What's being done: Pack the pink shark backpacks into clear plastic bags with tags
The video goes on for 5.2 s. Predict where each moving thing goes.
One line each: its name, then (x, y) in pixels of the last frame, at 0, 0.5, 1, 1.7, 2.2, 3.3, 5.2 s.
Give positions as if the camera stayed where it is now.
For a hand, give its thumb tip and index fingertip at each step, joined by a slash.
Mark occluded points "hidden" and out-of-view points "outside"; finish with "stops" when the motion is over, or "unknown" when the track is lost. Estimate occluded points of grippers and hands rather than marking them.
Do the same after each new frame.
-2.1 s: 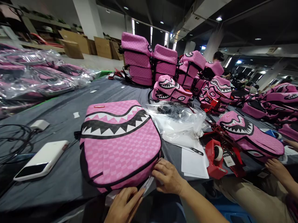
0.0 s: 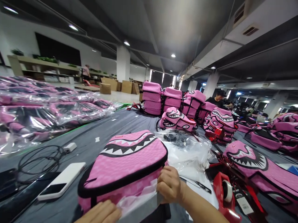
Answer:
pink shark backpack: (125, 168) (125, 169) (126, 171) (128, 175) (128, 172) (127, 172) hidden
white handle wrapping paper: (139, 206) (136, 204) outside outside outside outside hidden
right hand: (158, 200)/(159, 193) (156, 189)/(155, 196) (152, 212)/(147, 213) (149, 213)/(151, 215) (151, 217)/(148, 218) (155, 208)/(159, 213) (201, 213)/(200, 203)

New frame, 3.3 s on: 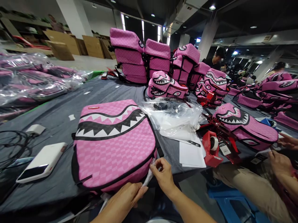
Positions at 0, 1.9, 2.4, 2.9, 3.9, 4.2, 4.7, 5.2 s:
pink shark backpack: (115, 144) hidden hidden (113, 144) (108, 145) (109, 145) (112, 145) (114, 145)
white handle wrapping paper: (147, 178) hidden hidden (151, 168) (152, 167) (153, 168) stops
right hand: (151, 166)/(155, 168) (192, 163)/(191, 156) (217, 150)/(217, 157) (196, 166)/(194, 174) (142, 184)/(146, 180) (149, 195)/(145, 189) (163, 180)/(155, 175) (169, 168)/(164, 166)

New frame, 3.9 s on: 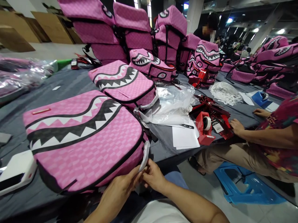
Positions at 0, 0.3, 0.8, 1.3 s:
left hand: (136, 176)/(143, 168) (139, 173)/(141, 160) (130, 183)/(141, 170) (134, 187)/(139, 176)
right hand: (134, 173)/(140, 167) (140, 182)/(137, 177) (156, 166)/(147, 162) (161, 154)/(156, 152)

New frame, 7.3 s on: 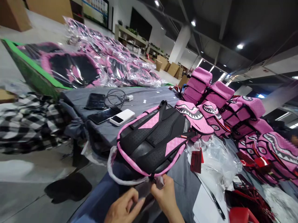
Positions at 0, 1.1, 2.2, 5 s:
pink shark backpack: (153, 141) (153, 141) (152, 141) (147, 136)
white handle wrapping paper: (119, 179) (118, 179) (117, 179) (127, 184)
right hand: (152, 185)/(152, 185) (150, 183)/(147, 187) (154, 181)/(151, 184) (193, 209)/(188, 220)

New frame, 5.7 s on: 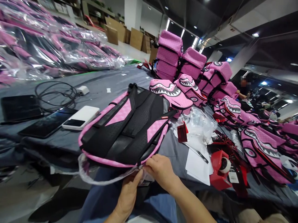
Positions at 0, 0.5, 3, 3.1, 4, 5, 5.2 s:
pink shark backpack: (127, 129) (126, 129) (144, 127) (142, 126) (149, 125) (145, 114) (147, 119)
left hand: (143, 171)/(142, 169) (143, 170)/(140, 169) (102, 98)/(102, 105) (100, 87)/(101, 98) (148, 99)/(142, 103) (174, 118)/(175, 118) (174, 113)/(178, 107)
right hand: (142, 167)/(145, 168) (148, 169)/(147, 173) (117, 112)/(122, 118) (119, 103)/(114, 100) (153, 138)/(152, 139) (179, 113)/(180, 113) (184, 102)/(185, 106)

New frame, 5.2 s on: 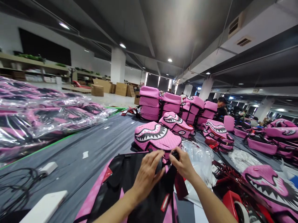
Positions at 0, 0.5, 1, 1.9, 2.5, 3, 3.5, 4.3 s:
pink shark backpack: (130, 192) (132, 202) (132, 182) (126, 210) (130, 207) (127, 198) stops
left hand: (162, 166)/(165, 157) outside (124, 151)/(120, 156) (113, 195)/(123, 181) (134, 172)/(130, 161) (136, 182)/(133, 168) (135, 183)/(138, 169) (134, 172)/(134, 163)
right hand: (169, 154)/(171, 156) (147, 155)/(153, 152) (146, 163)/(147, 154) (146, 183)/(144, 176) (137, 171)/(141, 162) (154, 162)/(151, 156) (132, 163)/(130, 156) (113, 181)/(113, 169)

